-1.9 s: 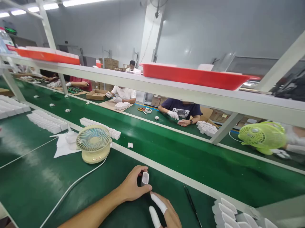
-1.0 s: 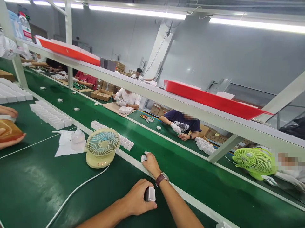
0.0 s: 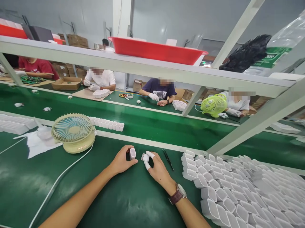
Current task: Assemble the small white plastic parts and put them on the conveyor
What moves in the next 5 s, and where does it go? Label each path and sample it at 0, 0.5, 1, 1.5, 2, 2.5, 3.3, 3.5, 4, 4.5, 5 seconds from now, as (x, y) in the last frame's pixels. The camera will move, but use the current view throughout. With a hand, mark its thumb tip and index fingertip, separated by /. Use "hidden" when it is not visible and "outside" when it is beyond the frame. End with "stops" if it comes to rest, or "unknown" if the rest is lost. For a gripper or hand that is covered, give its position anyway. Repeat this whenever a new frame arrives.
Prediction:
white plastic charger shell: (132, 154) (136, 159) (138, 160) (138, 161) (137, 161) (139, 162) (140, 161) (140, 162) (141, 162) (137, 155) (135, 152)
left hand: (136, 158)/(134, 147) (135, 161)/(138, 151) (136, 162)/(141, 153) (136, 163)/(141, 154) (137, 164)/(141, 154) (137, 165)/(141, 154) (137, 165)/(139, 162) (137, 165)/(140, 163) (138, 166)/(140, 165) (135, 154)/(135, 152) (134, 149)/(134, 149)
right hand: (148, 160)/(144, 151) (147, 165)/(143, 155) (149, 168)/(145, 153) (148, 168)/(144, 153) (147, 168)/(145, 153) (144, 169)/(143, 153) (145, 168)/(141, 158) (146, 168)/(141, 159) (146, 168)/(142, 159) (149, 164)/(145, 154) (147, 165)/(145, 154)

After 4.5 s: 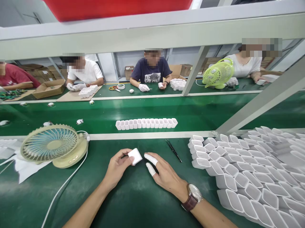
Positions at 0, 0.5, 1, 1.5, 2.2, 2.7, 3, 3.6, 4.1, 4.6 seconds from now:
white plastic charger shell: (135, 156) (132, 154) (141, 162) (140, 163) (134, 159) (128, 159) (129, 161) stops
black tweezers: (173, 150) (173, 150) (173, 150) (173, 150) (165, 152) (158, 153) (156, 160) (152, 172) (149, 176) (153, 163)
left hand: (132, 156)/(133, 152) (130, 151)/(131, 150) (142, 167)/(141, 158) (143, 167)/(137, 154) (138, 164)/(134, 152) (136, 159)/(132, 149) (138, 162)/(133, 151) (140, 165)/(136, 155) (139, 163)/(134, 154) (139, 165)/(134, 152)
right hand: (150, 163)/(144, 153) (149, 165)/(143, 154) (146, 169)/(144, 159) (145, 169)/(144, 162) (168, 149)/(163, 142) (165, 158)/(152, 148) (154, 160)/(147, 154) (147, 170)/(141, 166) (145, 173)/(137, 169) (157, 160)/(145, 156)

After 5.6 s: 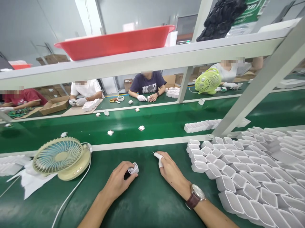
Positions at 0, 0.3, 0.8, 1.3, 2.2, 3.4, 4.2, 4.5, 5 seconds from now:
white plastic charger shell: (133, 168) (134, 168) (134, 153) (138, 131) (156, 131) stops
black tweezers: (154, 154) (155, 155) (164, 160) stops
white plastic charger shell: hidden hidden hidden hidden (163, 152) (130, 162) (128, 161) (131, 165) (132, 166)
small white circuit insert: (111, 133) (111, 133) (111, 133) (111, 133) (111, 133) (138, 134) (139, 165) (137, 167) (134, 167)
left hand: (135, 171)/(134, 167) (135, 170)/(135, 166) (132, 154)/(131, 149) (141, 131)/(138, 126) (161, 154)/(161, 152) (132, 167)/(130, 153) (129, 165)/(127, 153) (131, 167)/(131, 154) (131, 169)/(132, 154)
right hand: (164, 163)/(152, 153) (162, 161)/(154, 154) (149, 174)/(145, 174) (149, 176)/(147, 174) (158, 160)/(151, 157) (140, 135)/(137, 134) (145, 167)/(138, 159) (144, 170)/(136, 160) (144, 171)/(136, 157)

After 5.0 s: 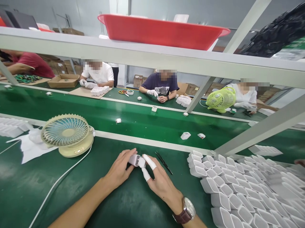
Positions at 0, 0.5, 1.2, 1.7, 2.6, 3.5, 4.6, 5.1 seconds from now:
black tweezers: (164, 163) (164, 163) (164, 163) (164, 163) (164, 163) (164, 163) (164, 163) (159, 155)
left hand: (132, 162)/(136, 148) (133, 163)/(138, 149) (135, 167)/(139, 154) (136, 169)/(138, 163) (136, 170)/(138, 166) (136, 161)/(136, 157) (141, 166)/(138, 157) (136, 160)/(132, 149)
right hand: (146, 168)/(144, 153) (146, 169)/(144, 153) (144, 168)/(141, 154) (145, 169)/(140, 159) (143, 170)/(138, 161) (143, 169)/(143, 156) (141, 170)/(141, 162) (160, 159)/(158, 154)

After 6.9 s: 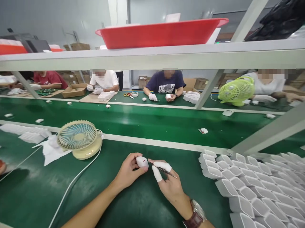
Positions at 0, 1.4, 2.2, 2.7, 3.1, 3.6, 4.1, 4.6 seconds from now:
black tweezers: (162, 168) (159, 166) (153, 156) (155, 155) (155, 162) (149, 167) stops
white plastic charger shell: (142, 162) (141, 164) (141, 164) (142, 167) (141, 166) (142, 169) stops
left hand: (147, 167)/(141, 156) (145, 167)/(143, 156) (142, 169)/(141, 162) (143, 169)/(143, 162) (146, 173)/(144, 158) (147, 175)/(145, 165) stops
right hand: (155, 167)/(151, 162) (163, 167)/(151, 157) (159, 166)/(149, 159) (152, 168)/(147, 161) (160, 162)/(157, 163) (154, 169)/(149, 166) (155, 170)/(150, 169) (155, 171)/(148, 169)

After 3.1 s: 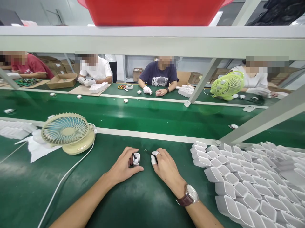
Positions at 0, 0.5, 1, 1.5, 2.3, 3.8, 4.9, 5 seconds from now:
black tweezers: (150, 154) (144, 159) (144, 161) (143, 161) (143, 162) (143, 161) (144, 159) (145, 156)
left hand: (140, 165)/(139, 151) (142, 166)/(140, 157) (143, 168)/(141, 157) (143, 168)/(141, 157) (142, 167)/(140, 156) (139, 163)/(141, 151) stops
right hand: (154, 154)/(152, 155) (149, 161)/(143, 158) (150, 162)/(144, 161) (149, 163)/(143, 162) (149, 163)/(144, 164) (149, 163)/(145, 164) (150, 162)/(143, 157) (152, 159)/(146, 155)

